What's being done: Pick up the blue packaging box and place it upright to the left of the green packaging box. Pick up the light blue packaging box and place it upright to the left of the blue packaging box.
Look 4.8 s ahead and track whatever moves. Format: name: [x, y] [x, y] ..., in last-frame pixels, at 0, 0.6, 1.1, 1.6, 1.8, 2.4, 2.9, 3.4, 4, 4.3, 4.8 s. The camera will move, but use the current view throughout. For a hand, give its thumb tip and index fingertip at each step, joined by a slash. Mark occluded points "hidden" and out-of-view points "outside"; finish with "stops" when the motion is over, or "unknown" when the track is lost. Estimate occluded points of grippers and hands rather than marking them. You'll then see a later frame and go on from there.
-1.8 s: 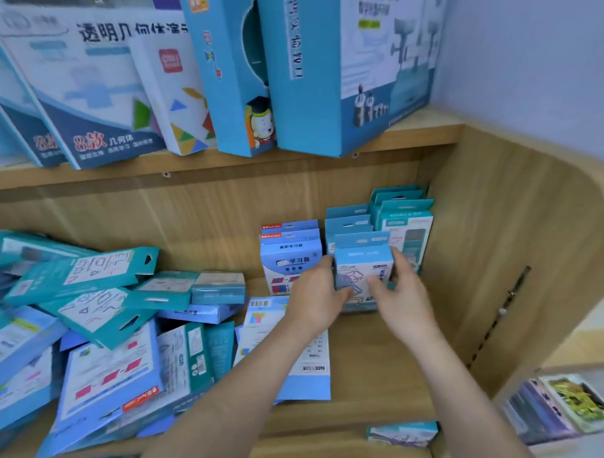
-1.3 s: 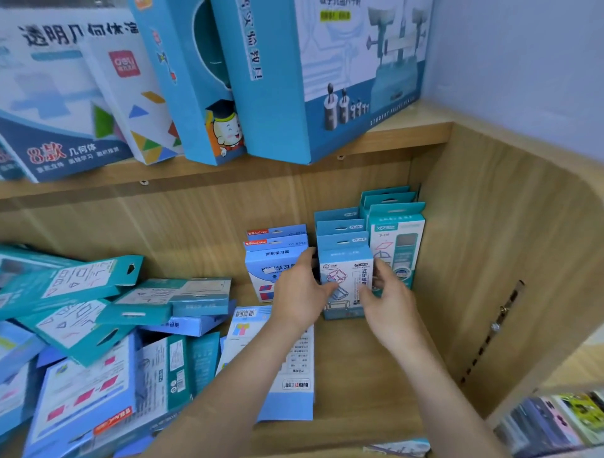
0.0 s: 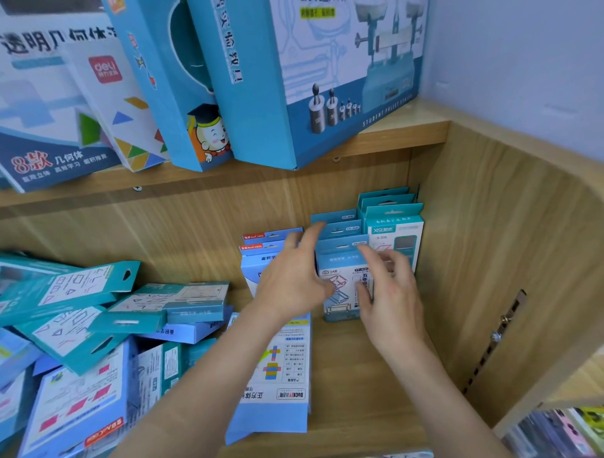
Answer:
blue geometry kit box: [343, 281] [341, 278] [328, 281] stops
light blue box with cartoon bear: [274, 373] [274, 373] [274, 373] [274, 373] [258, 370] [276, 338] [286, 343] [335, 336] [330, 320] [241, 271] [159, 235]
green and white shapes box: [137, 308] [137, 308] [137, 308] [137, 308] [137, 308] [137, 308] [137, 308] [137, 308] [137, 308] [135, 308] [107, 310]
blue geometry kit box: [196, 301] [196, 301] [196, 301] [196, 301] [196, 301] [196, 301] [196, 301] [196, 301] [199, 303] [200, 304] [172, 305]
left hand: [329, 279]/[325, 220] [325, 218]/[325, 218] [285, 261]/[295, 256] [249, 441]/[252, 377] [236, 434]/[240, 376] [208, 355]/[197, 313] [241, 364]/[241, 323] [254, 261]/[237, 233] [268, 269]/[264, 256] [206, 339]/[211, 297] [158, 348]/[188, 299]
right hand: [359, 285]/[362, 246] [355, 280]/[356, 251] [367, 292]/[372, 252] [309, 364]/[306, 327] [277, 446]/[274, 366] [311, 330]/[309, 314] [340, 310]/[337, 298] [370, 315]/[377, 275] [371, 291]/[376, 252] [287, 258]/[296, 216] [204, 228]/[194, 198]

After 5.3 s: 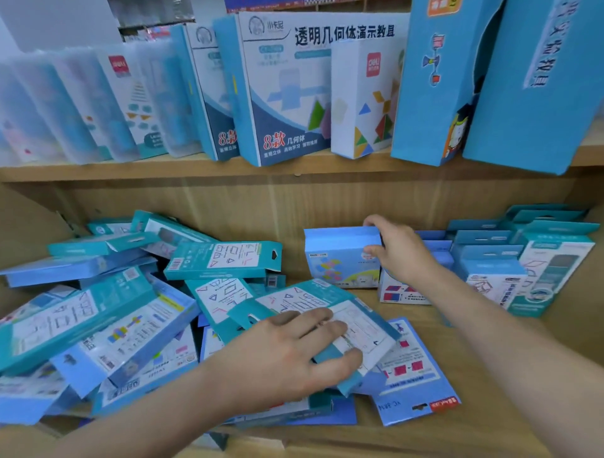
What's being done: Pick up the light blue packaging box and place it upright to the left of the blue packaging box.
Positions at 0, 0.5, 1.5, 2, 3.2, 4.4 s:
light blue box with cartoon bear: [343, 258] [344, 257] [356, 255] stops
green and white shapes box: [283, 304] [299, 310] [316, 299] [297, 243] [475, 287] [560, 273]
blue geometry kit box: [359, 330] [373, 329] [360, 329] [356, 331] [405, 340] hidden
blue area learning box: [373, 380] [391, 369] [359, 360] stops
left hand: [324, 345]/[346, 346] [342, 369]/[373, 348] [288, 306]/[297, 288] [264, 218]/[250, 203] [459, 224]/[430, 259] [556, 230]/[548, 224]
right hand: [365, 246]/[364, 228] [372, 246]/[374, 233] [352, 355]/[365, 324] [353, 355]/[366, 311] [448, 339]/[550, 283] [546, 296]/[587, 246]

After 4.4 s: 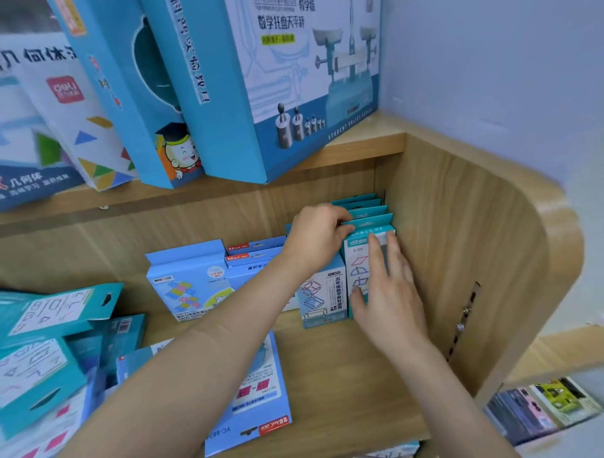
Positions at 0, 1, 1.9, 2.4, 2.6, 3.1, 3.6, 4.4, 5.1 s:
blue geometry kit box: hidden [199, 362] [175, 352] [247, 343] [283, 335] [325, 307] stops
blue area learning box: [142, 364] [142, 364] [142, 364] [142, 364] [142, 364] [142, 364] [142, 364] [142, 364] [172, 389]
left hand: [352, 222]/[351, 217] [180, 348]/[179, 327] [152, 293]/[140, 289] [229, 353]/[218, 314] [271, 350]/[260, 316] [316, 325]/[295, 282] [313, 314]/[300, 277] [296, 321]/[287, 288] [183, 455]/[180, 410]
right hand: [354, 286]/[374, 233] [299, 347]/[289, 312] [226, 360]/[224, 319] [278, 353]/[275, 326] [311, 352]/[309, 326] [336, 349]/[353, 302] [333, 326]/[339, 285] [336, 325]/[333, 280] [243, 427]/[231, 386]

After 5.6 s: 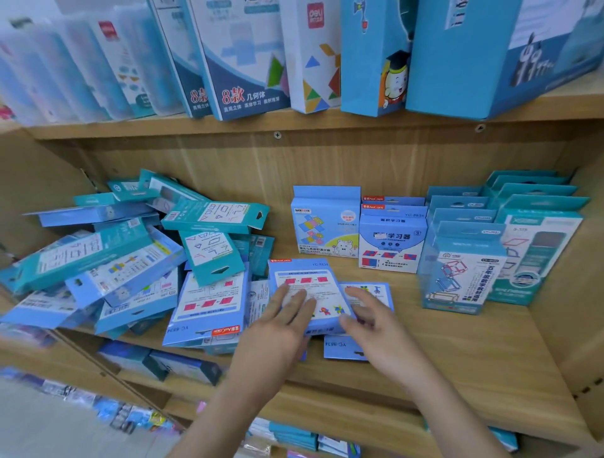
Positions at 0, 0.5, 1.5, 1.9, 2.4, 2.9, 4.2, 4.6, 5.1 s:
blue area learning box: [310, 293] [323, 261] [366, 265] [389, 236] [397, 244] [402, 224] stops
blue area learning box: [359, 319] [359, 319] [359, 319] [359, 319] [359, 319] [359, 319] [379, 307] [364, 276] [391, 254]
left hand: [303, 351]/[309, 306] [289, 282]/[303, 275] [332, 265]/[336, 241] [365, 233]/[366, 218] [371, 242]/[360, 206] [357, 251]/[358, 227] [344, 313]/[344, 288] [337, 288]/[335, 268] [360, 264]/[355, 249]
right hand: [339, 314]/[337, 289] [361, 279]/[364, 253] [410, 288]/[423, 229] [457, 303]/[469, 259] [467, 306]/[486, 258] [486, 312]/[501, 266] [393, 303]/[411, 263] [451, 234]/[447, 201] [471, 243]/[466, 211]

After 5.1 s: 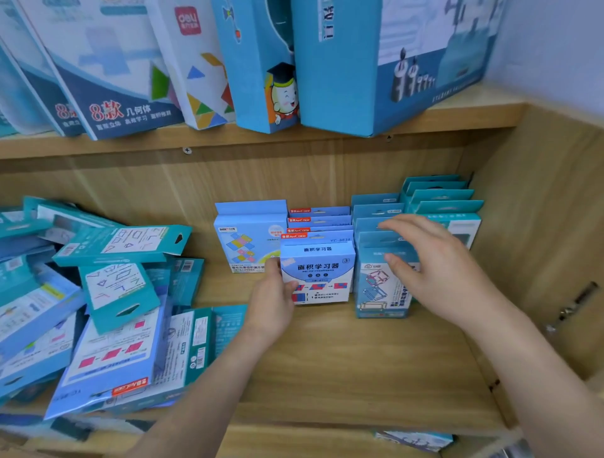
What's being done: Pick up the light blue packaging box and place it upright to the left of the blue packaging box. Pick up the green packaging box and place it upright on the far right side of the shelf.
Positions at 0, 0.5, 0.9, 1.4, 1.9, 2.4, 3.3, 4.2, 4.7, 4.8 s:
green and white shapes box: [23, 225] [23, 225] [23, 225] [23, 225] [23, 225] [23, 225] [2, 222] outside outside [10, 251]
green and white shapes box: [125, 243] [125, 243] [125, 243] [125, 243] [125, 243] [125, 243] [125, 243] [99, 245] [49, 254] [36, 259]
left hand: [290, 281]/[284, 266] [296, 287]/[280, 235] [303, 273]/[305, 233] [296, 280]/[292, 237] [125, 320]/[141, 309] outside outside outside outside outside
right hand: [386, 254]/[380, 221] [385, 270]/[381, 231] [391, 271]/[388, 235] [386, 271]/[385, 231] [256, 283]/[238, 264] [17, 281]/outside [1, 202]/outside [90, 264]/[105, 226] [25, 267]/[72, 247] [2, 263]/[52, 262]

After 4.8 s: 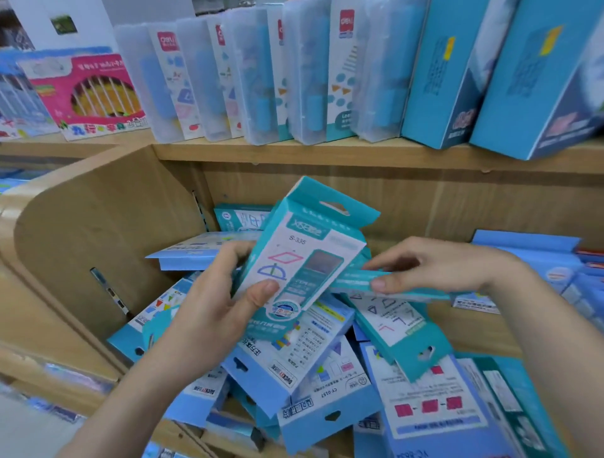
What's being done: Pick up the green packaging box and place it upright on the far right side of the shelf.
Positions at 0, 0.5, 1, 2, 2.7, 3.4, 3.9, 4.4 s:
green and white shapes box: [300, 260] [323, 248] [358, 257] outside outside outside outside outside
green and white shapes box: [382, 283] [417, 280] [530, 262] outside outside outside stops
left hand: [279, 279]/[272, 258] [311, 249]/[305, 242] [370, 272]/[361, 254] outside outside outside outside outside
right hand: [369, 287]/[355, 281] [477, 217]/[389, 251] [599, 268]/[537, 247] outside outside outside outside outside

